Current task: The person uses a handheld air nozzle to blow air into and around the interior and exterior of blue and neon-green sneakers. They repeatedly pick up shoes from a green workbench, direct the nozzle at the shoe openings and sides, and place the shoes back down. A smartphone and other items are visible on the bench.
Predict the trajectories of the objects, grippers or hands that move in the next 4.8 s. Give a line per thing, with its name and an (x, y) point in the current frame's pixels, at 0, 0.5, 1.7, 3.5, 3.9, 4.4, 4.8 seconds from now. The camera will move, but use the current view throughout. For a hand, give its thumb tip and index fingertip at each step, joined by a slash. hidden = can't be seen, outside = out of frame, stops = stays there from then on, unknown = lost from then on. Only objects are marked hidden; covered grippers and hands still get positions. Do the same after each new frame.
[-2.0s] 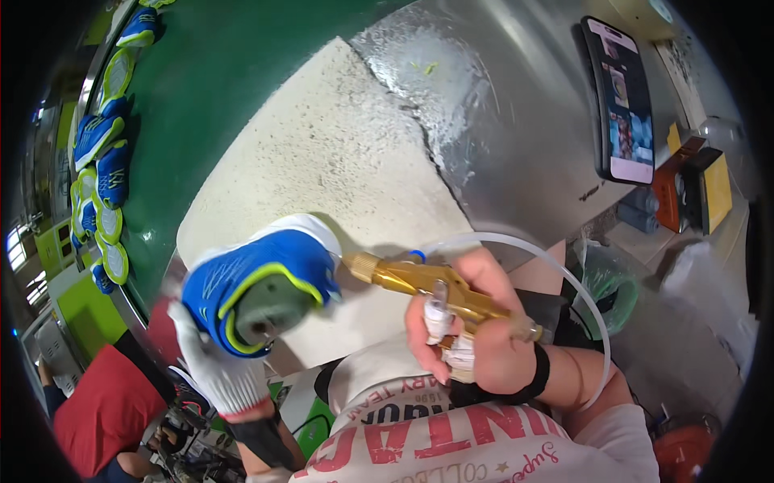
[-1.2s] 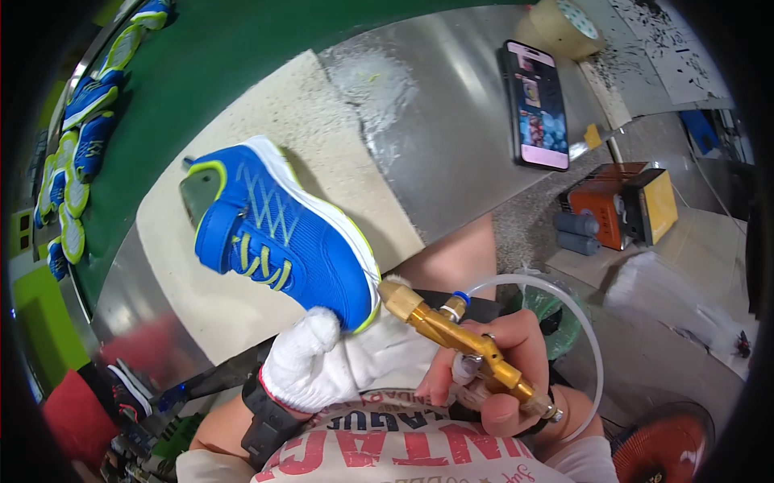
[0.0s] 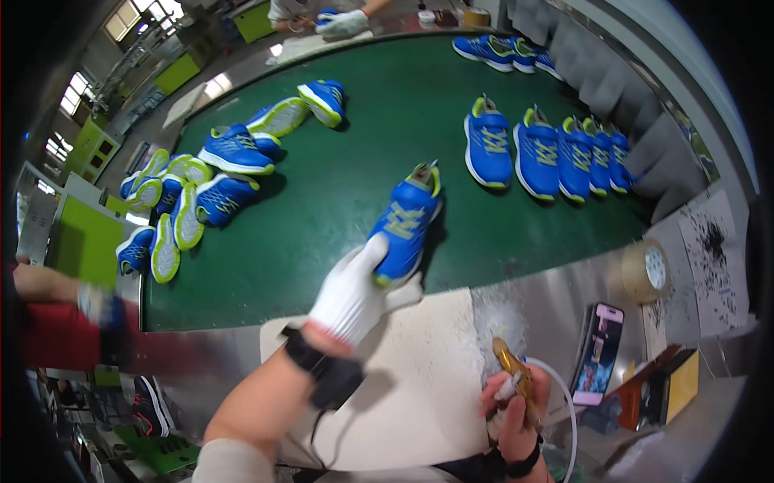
brass air nozzle with hose: (513, 372) (506, 377) outside outside outside (509, 450) (511, 386)
blue and neon-green sneaker: (405, 226) (470, 155) stops
blue and neon-green sneaker: (236, 151) (236, 151) (338, 458) (394, 439) (433, 440) (399, 367) (402, 205)
left hand: (381, 236)/(400, 237) (293, 170)/(277, 156) (353, 480)/(357, 418) (395, 482)/(436, 466) (462, 459)/(501, 430) (417, 400)/(439, 394) (385, 218)/(404, 218)
right hand: (516, 403)/(521, 367) (510, 405)/(512, 371) outside outside outside outside/(517, 442) (508, 403)/(510, 371)

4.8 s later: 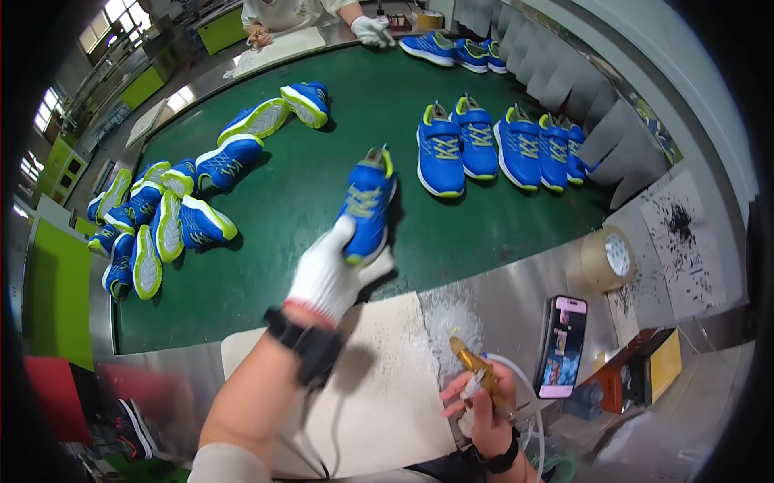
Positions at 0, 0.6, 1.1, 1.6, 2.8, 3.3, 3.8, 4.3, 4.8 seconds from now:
brass air nozzle with hose: (481, 374) (481, 374) (456, 423) outside (415, 463) outside outside (489, 429) (470, 396)
blue and neon-green sneaker: (366, 208) (425, 153) stops
blue and neon-green sneaker: (206, 222) (206, 225) (301, 429) (342, 447) (309, 426) (365, 445) (413, 435) (354, 360) (396, 166)
left hand: (351, 221)/(370, 220) (222, 255)/(228, 223) (279, 434)/(255, 370) (352, 459)/(370, 411) (253, 450)/(286, 445) outside/(398, 472) (448, 444)/(486, 419) (365, 392)/(387, 379) (381, 186)/(371, 179)
right hand: (480, 390)/(480, 360) (484, 391)/(475, 364) (446, 447)/(464, 399) outside outside/(409, 446) outside outside/(494, 480) (475, 466)/(497, 419) (454, 413)/(467, 378)

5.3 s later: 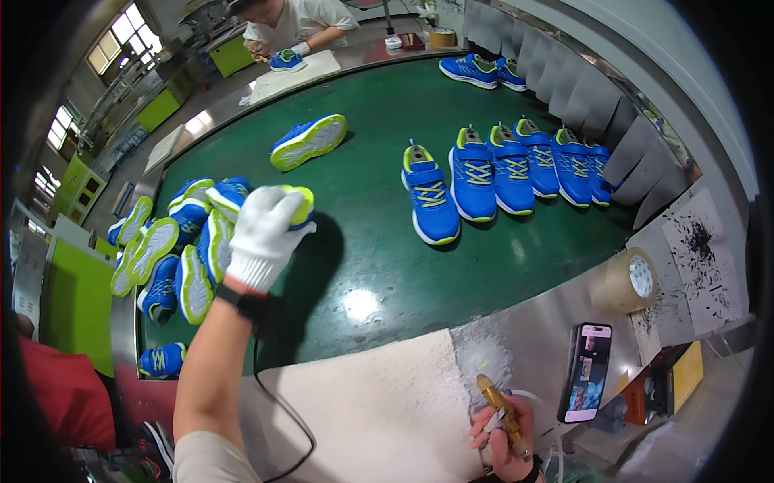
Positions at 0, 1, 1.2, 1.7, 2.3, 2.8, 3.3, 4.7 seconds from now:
brass air nozzle with hose: (501, 411) outside (453, 481) (455, 473) outside outside outside (503, 413)
blue and neon-green sneaker: (288, 208) (401, 459) (383, 433) (334, 416) (361, 450) outside (443, 432) (434, 208)
blue and neon-green sneaker: (216, 242) (216, 242) (216, 242) (216, 242) (216, 242) (216, 242) (216, 242) (255, 297)
left hand: (305, 228)/(299, 199) (407, 467)/(424, 405) (368, 424)/(381, 360) (268, 362)/(301, 350) outside/(361, 480) outside/(492, 472) (466, 421)/(504, 428) (260, 308)/(240, 276)
right hand: (494, 432)/(500, 397) outside outside/(455, 474) outside/(453, 461) outside outside outside (497, 434)/(509, 394)

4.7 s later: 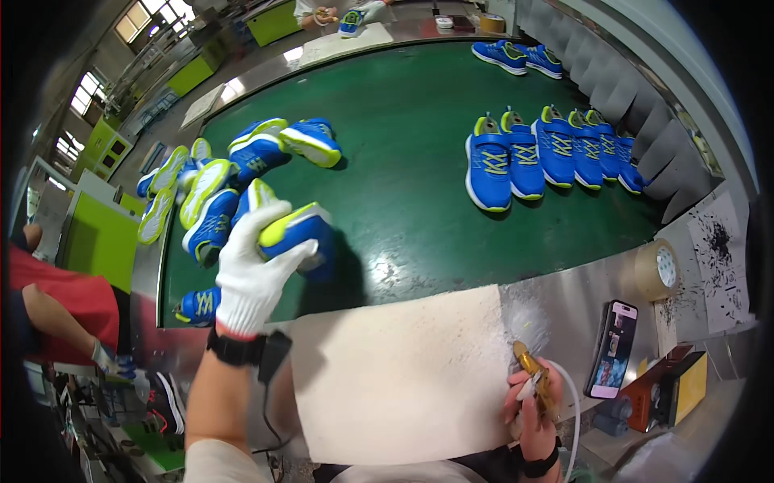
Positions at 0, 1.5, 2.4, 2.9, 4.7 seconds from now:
brass air nozzle with hose: (533, 377) (490, 446) outside (549, 474) (523, 399)
blue and neon-green sneaker: (296, 239) (382, 379) (430, 428) (477, 404) (557, 196)
blue and neon-green sneaker: (254, 199) (254, 199) (254, 199) (254, 199) (289, 259)
left hand: (302, 249)/(287, 213) (316, 305)/(340, 285) (397, 470)/(442, 455) (520, 434)/(549, 410) (287, 271)/(268, 230)
right hand: (529, 396)/(539, 359) outside/(485, 431) outside/(480, 482) outside/(556, 467) (510, 415)/(532, 375)

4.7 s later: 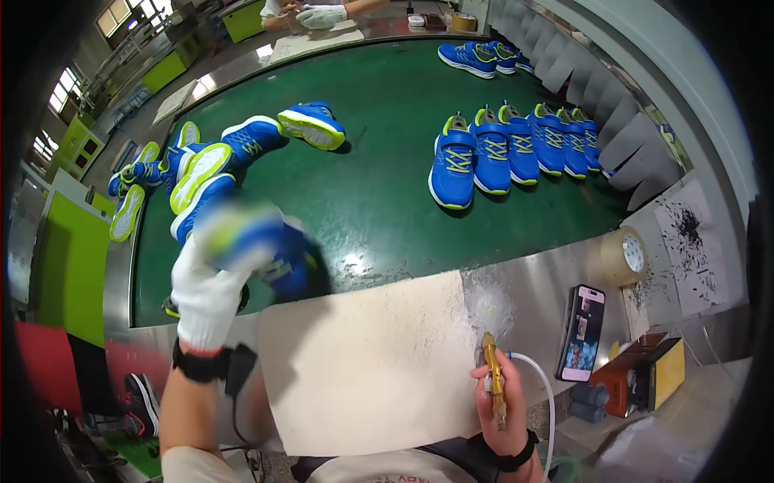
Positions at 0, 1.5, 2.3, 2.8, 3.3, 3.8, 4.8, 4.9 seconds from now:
brass air nozzle with hose: (495, 378) (469, 427) outside (513, 464) (521, 461) (504, 421) (489, 423) (488, 436)
blue and neon-green sneaker: (260, 248) (350, 388) (419, 425) (496, 409) (466, 333) (466, 179) (451, 161) (451, 161)
blue and neon-green sneaker: (219, 307) (219, 307) (219, 307) (219, 307) (219, 307) (252, 334) (367, 404) (377, 403)
left hand: (259, 255)/(241, 215) (263, 337)/(292, 324) (379, 455)/(422, 444) (481, 403)/(516, 393) (376, 335)/(391, 330) (398, 179)/(388, 170) (329, 413)/(299, 343) (350, 417)/(322, 344)
right hand: (483, 394)/(501, 355) (487, 457)/(459, 414) outside/(463, 477) outside/(520, 453) outside/(525, 457) outside/(534, 420) (469, 450)/(489, 404) (472, 470)/(487, 417)

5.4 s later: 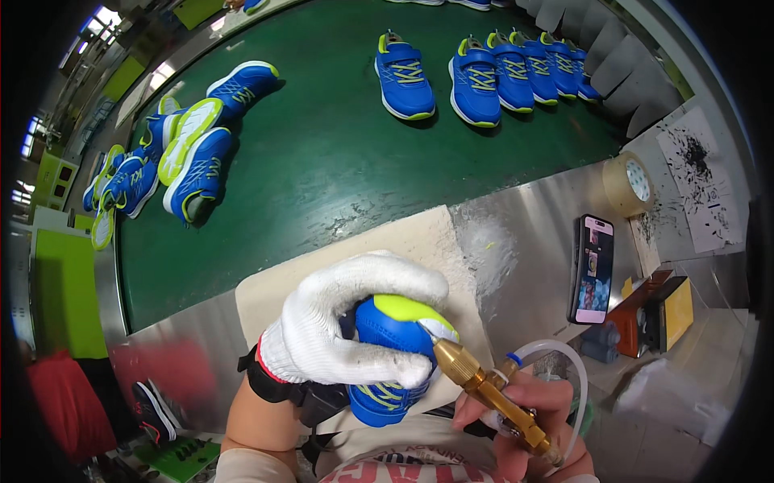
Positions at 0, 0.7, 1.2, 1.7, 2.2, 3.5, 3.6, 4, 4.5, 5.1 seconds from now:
brass air nozzle with hose: (493, 396) (458, 393) (466, 385) (464, 458) (543, 429) (516, 316) (514, 316) (506, 340) (485, 437) (465, 392)
blue and neon-green sneaker: (397, 356) (350, 313) (328, 366) (379, 381) (444, 358) (402, 93) stops
blue and neon-green sneaker: (190, 139) (190, 139) (190, 139) (190, 139) (190, 139) (204, 123) (207, 130) (244, 348) (393, 400) (343, 325)
blue and neon-green sneaker: (200, 173) (200, 173) (200, 173) (200, 173) (200, 173) (200, 173) (175, 198) (231, 153) stops
left hand: (420, 385)/(429, 296) (287, 245)/(325, 209) (251, 376)/(278, 355) (364, 438)/(417, 421) (504, 389)/(526, 353) (247, 146)/(242, 115) (236, 173)/(234, 145) (211, 340)/(174, 281) (405, 420)/(423, 333) (261, 253)/(300, 224)
right hand: outside/(504, 392) (485, 460)/(445, 381) (482, 414)/(457, 388) outside/(453, 453) (532, 465)/(533, 438) (511, 339)/(498, 323) (509, 340)/(500, 315) (494, 364)/(508, 311) outside/(495, 429) (496, 460)/(459, 378)

